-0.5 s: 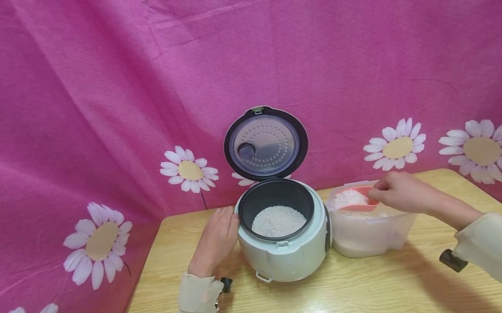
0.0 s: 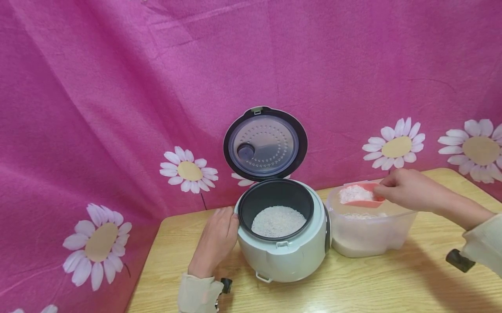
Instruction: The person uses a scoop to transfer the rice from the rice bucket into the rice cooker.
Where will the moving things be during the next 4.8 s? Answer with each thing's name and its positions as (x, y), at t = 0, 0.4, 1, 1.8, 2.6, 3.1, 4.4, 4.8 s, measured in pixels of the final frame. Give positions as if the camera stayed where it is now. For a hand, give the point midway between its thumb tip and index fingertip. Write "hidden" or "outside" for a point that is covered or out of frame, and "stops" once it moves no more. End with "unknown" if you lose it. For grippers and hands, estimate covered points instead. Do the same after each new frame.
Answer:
pink plastic rice scoop: (362, 195) (361, 191) (345, 185) (317, 183) (307, 179) (304, 176) (317, 176) (327, 179)
right hand: (374, 195) (373, 191) (360, 187) (336, 181) (325, 175) (317, 178) (337, 174) (344, 177)

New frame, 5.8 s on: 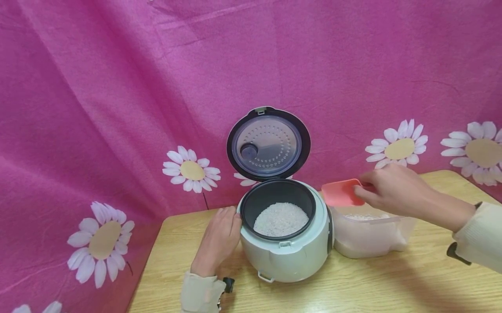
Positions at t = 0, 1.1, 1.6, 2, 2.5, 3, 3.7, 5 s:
pink plastic rice scoop: (342, 193) (355, 200) (362, 200) (370, 206) (374, 211) (374, 214) (375, 217) (357, 218)
right hand: (364, 191) (377, 197) (379, 195) (378, 199) (376, 203) (374, 206) (375, 211) (360, 216)

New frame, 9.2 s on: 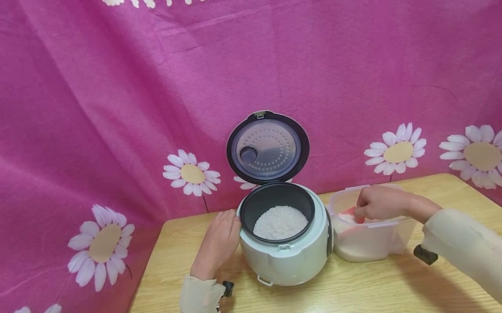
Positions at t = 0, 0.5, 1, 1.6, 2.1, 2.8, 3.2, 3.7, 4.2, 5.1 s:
pink plastic rice scoop: (351, 217) (351, 214) (351, 211) (353, 206) (358, 202) (360, 195) (349, 192) (323, 189) (304, 198) (290, 210)
right hand: (356, 215) (360, 211) (363, 209) (368, 205) (371, 201) (371, 196) (362, 194) (341, 190) (324, 195) (306, 206)

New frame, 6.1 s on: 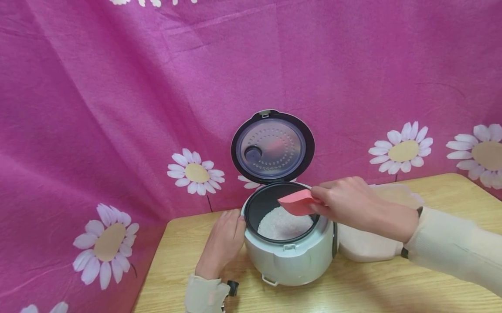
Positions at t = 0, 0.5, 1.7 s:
pink plastic rice scoop: (299, 203) (313, 196) (358, 188)
right hand: (317, 203) (332, 197) (378, 191)

